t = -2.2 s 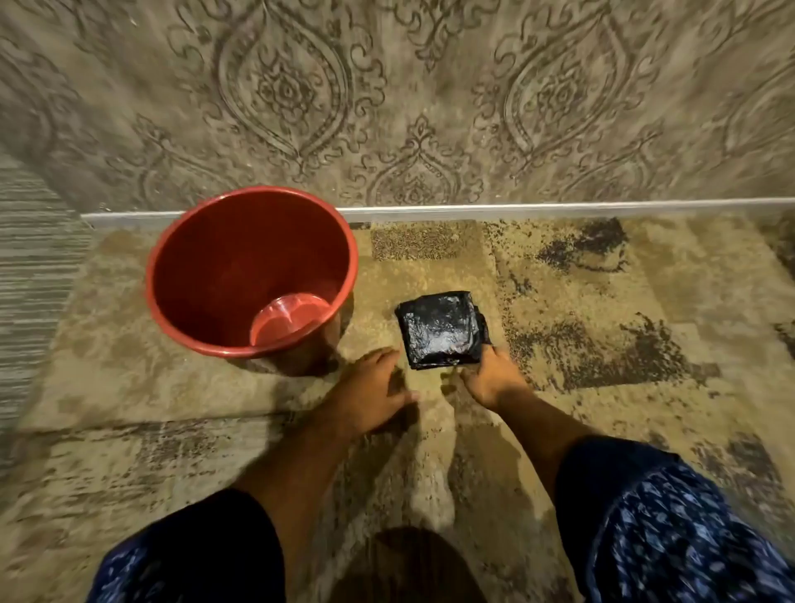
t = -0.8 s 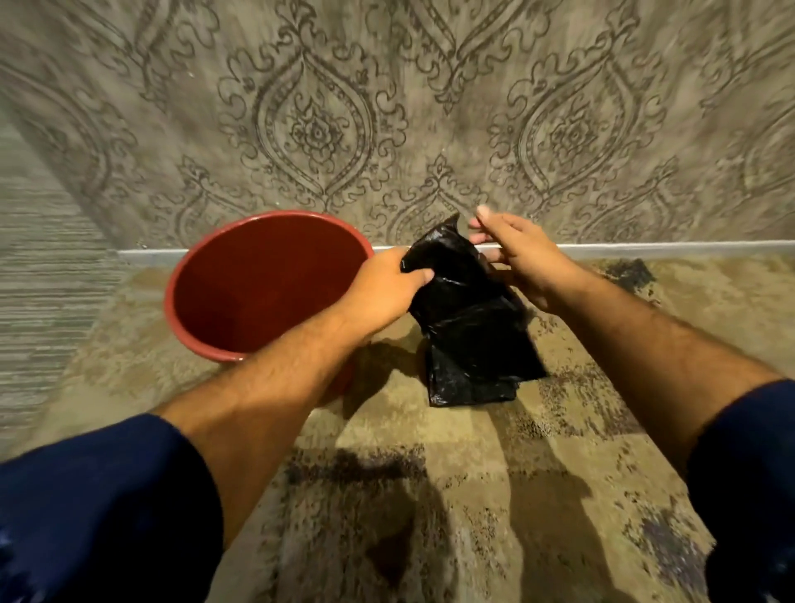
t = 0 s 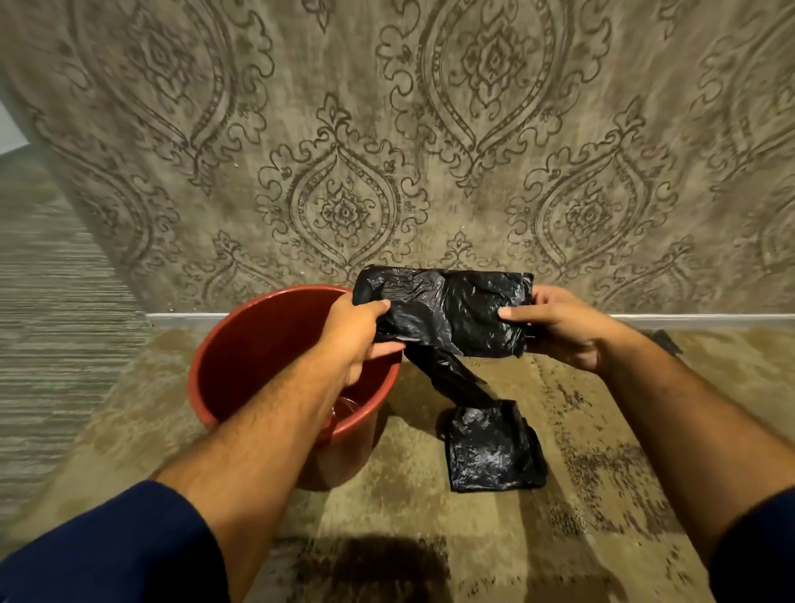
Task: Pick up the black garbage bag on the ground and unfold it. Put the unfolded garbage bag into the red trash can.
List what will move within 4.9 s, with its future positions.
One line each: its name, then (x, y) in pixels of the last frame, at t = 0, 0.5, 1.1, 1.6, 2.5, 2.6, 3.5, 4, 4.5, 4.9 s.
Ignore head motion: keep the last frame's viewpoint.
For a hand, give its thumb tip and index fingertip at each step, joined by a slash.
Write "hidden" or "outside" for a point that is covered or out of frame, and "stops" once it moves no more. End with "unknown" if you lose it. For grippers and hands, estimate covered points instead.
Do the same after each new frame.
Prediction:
black garbage bag: (441, 317) (449, 295) (442, 310) (442, 350) (361, 331) (353, 351) (348, 352) (325, 340) (298, 343) (303, 350)
left hand: (387, 303)/(386, 295) (441, 312)/(397, 269) (430, 285)/(440, 282) (328, 257)/(354, 263) (351, 270)/(330, 288) (377, 287)/(362, 281) (364, 291)/(326, 275) (264, 302)/(249, 293) (235, 293)/(235, 286) (292, 293)/(282, 286)
right hand: (499, 316)/(488, 309) (490, 260)/(493, 252) (485, 301)/(480, 287) (518, 376)/(494, 365) (375, 249)/(385, 280) (368, 251)/(368, 298) (379, 274)/(381, 291) (400, 261)/(408, 266) (394, 305)/(393, 297) (359, 324)/(337, 322)

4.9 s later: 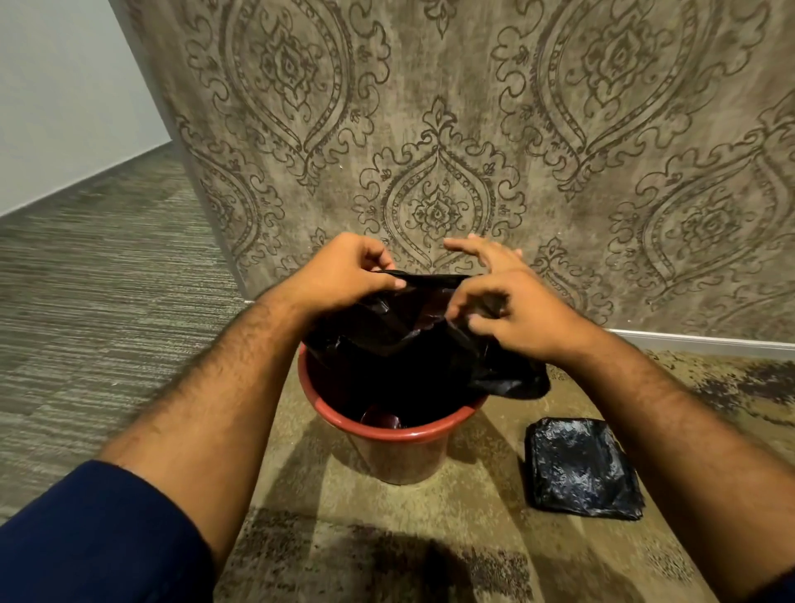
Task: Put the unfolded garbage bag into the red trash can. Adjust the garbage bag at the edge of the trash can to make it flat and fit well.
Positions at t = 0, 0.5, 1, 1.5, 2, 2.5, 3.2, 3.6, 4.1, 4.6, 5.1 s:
black garbage bag: (410, 346) (449, 341) (428, 332) (402, 337) (408, 341) (410, 343) (402, 349) (395, 350) (393, 365) (398, 356) (397, 365)
left hand: (404, 289)/(395, 283) (436, 294)/(434, 233) (321, 300)/(319, 282) (292, 291)/(298, 284) (328, 304)/(341, 295) (313, 300)/(334, 303) (335, 352)/(339, 336) (308, 377)/(306, 370) (296, 412)/(302, 394) (317, 423)/(341, 387) (330, 431)/(338, 428)
right hand: (468, 325)/(449, 321) (472, 318)/(475, 276) (496, 309)/(494, 275) (502, 306)/(473, 292) (455, 301)/(444, 288) (457, 309)/(457, 287) (455, 357)/(463, 313) (487, 388)/(497, 334) (489, 434)/(477, 391) (477, 427)/(464, 357) (456, 429)/(467, 437)

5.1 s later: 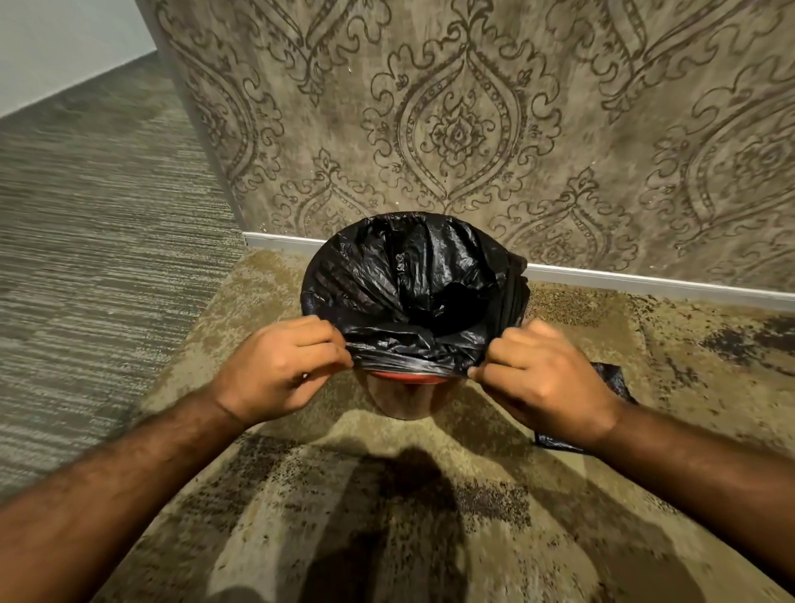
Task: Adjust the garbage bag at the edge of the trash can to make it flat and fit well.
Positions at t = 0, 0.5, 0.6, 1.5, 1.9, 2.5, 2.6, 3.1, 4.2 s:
left hand: (340, 362)/(349, 360) (309, 335)/(315, 351) (314, 320)/(322, 337) (318, 328)/(324, 328) (316, 304)/(325, 303) (293, 275)/(306, 280) (306, 270)/(316, 278) (308, 254)/(315, 269) (321, 288)/(318, 293)
right hand: (475, 364)/(486, 373) (493, 384)/(468, 370) (505, 391)/(476, 377) (536, 337)/(539, 350) (519, 276)/(517, 288) (506, 282)/(517, 297) (501, 295)/(510, 305) (485, 289)/(489, 293) (499, 326)/(501, 330)

